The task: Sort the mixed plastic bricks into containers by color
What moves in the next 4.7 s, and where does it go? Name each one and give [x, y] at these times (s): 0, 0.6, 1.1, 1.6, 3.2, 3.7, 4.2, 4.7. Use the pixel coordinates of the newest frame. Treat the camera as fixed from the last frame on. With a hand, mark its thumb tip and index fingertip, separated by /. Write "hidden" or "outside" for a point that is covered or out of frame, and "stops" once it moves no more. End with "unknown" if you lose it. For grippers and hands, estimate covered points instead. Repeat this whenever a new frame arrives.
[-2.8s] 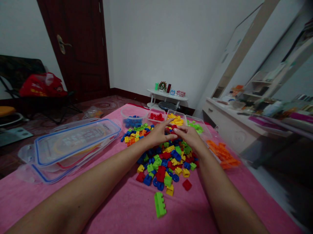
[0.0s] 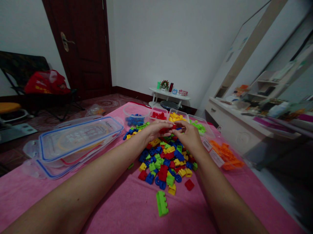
handful of red bricks: [165, 130] [166, 130] [167, 128] [153, 119] hidden [160, 116] hidden hidden
left hand: [174, 126]/[174, 124] [173, 123]/[174, 124] [171, 121]/[173, 123] [155, 112]/[155, 114] [172, 118]/[172, 117] [165, 129]/[170, 127] [149, 142]/[156, 141] [157, 141]/[160, 142]
right hand: [173, 130]/[173, 123] [175, 128]/[174, 123] [175, 126]/[173, 123] [179, 125]/[176, 124] [189, 124]/[186, 122] [173, 137]/[170, 133] [172, 152]/[167, 150] [173, 147]/[172, 146]

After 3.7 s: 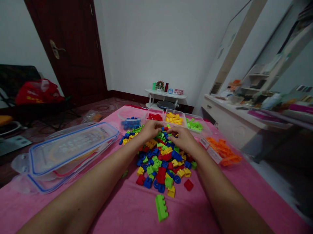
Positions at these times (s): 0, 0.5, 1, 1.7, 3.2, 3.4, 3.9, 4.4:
left hand: [161, 130]/[166, 128] [145, 145]/[152, 144] [153, 143]/[157, 144] [170, 128]/[172, 124] [172, 123]/[171, 126] stops
right hand: [170, 137]/[166, 133] [169, 152]/[164, 151] [170, 148]/[169, 146] [168, 129]/[167, 126] [168, 127]/[166, 128] [168, 127]/[166, 128] stops

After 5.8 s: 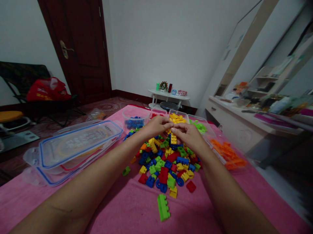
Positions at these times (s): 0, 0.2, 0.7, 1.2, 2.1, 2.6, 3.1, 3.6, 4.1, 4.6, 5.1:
left hand: [174, 125]/[174, 129] [175, 126]/[173, 130] [175, 126]/[174, 130] [175, 127]/[174, 131] [174, 127]/[174, 131] [174, 127]/[176, 130] [165, 136]/[165, 128] [169, 138]/[167, 130] stops
right hand: [171, 130]/[170, 132] [171, 129]/[170, 132] [171, 130]/[169, 132] [170, 131]/[168, 132] [170, 131]/[169, 134] [169, 133]/[167, 132] [184, 123]/[185, 122] [182, 122]/[183, 122] [182, 113]/[184, 115] [171, 129]/[168, 126] [179, 133]/[174, 131]

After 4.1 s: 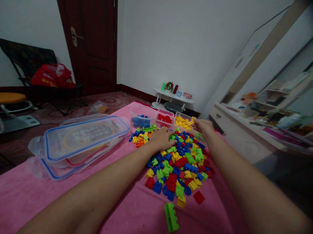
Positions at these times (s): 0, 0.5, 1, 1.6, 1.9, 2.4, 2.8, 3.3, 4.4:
small red brick: hidden hidden [185, 134] [185, 127] hidden hidden hidden hidden hidden
left hand: [177, 141]/[175, 133] [177, 141]/[174, 133] [177, 141]/[175, 134] [177, 141]/[174, 134] [177, 141]/[174, 134] [177, 141]/[175, 134] [177, 142]/[178, 137] [177, 141]/[178, 138] [166, 111]/[166, 112]
right hand: [192, 118]/[194, 120] [178, 133]/[176, 129] [186, 138]/[181, 135] [182, 134]/[182, 129] [179, 116]/[179, 113] [179, 147]/[176, 141] [187, 141]/[188, 137] [189, 149]/[187, 145] [184, 132]/[182, 128]

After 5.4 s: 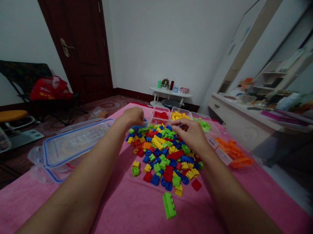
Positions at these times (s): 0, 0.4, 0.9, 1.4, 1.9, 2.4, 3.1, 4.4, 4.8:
handful of green bricks: hidden hidden hidden [167, 137] [170, 132] [170, 132] [169, 127] [164, 125] [173, 124]
left hand: [144, 124]/[142, 122] [149, 109]/[145, 107] [163, 127]/[168, 123] [165, 134]/[170, 134] [170, 131]/[172, 129] [175, 126]/[177, 124] [175, 117]/[177, 122] [166, 104]/[174, 112] [168, 107]/[182, 113]
right hand: [173, 127]/[170, 125] [171, 129]/[168, 128] [167, 148]/[161, 144] [171, 146]/[171, 142] [175, 136]/[175, 134] [173, 133]/[175, 126] [178, 122]/[178, 123] [174, 125]/[173, 123] [171, 127]/[173, 128]

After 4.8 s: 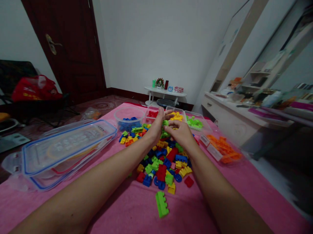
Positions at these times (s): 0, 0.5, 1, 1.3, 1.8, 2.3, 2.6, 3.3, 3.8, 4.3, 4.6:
handful of green bricks: [165, 124] [182, 120] [193, 122] hidden hidden hidden hidden hidden hidden hidden hidden
left hand: [160, 107]/[175, 112] [169, 132]/[170, 131] [170, 133]/[172, 134] [169, 135]/[171, 134] [169, 136]/[171, 132] [169, 138]/[172, 133] stops
right hand: [164, 126]/[166, 127] [183, 116]/[185, 119] [191, 113]/[195, 111] [185, 121]/[184, 120] [187, 134]/[185, 130] [177, 140]/[173, 133] [179, 140]/[175, 134] [177, 143]/[176, 141] [174, 146]/[175, 141] [172, 148]/[173, 142] [174, 147]/[173, 143]

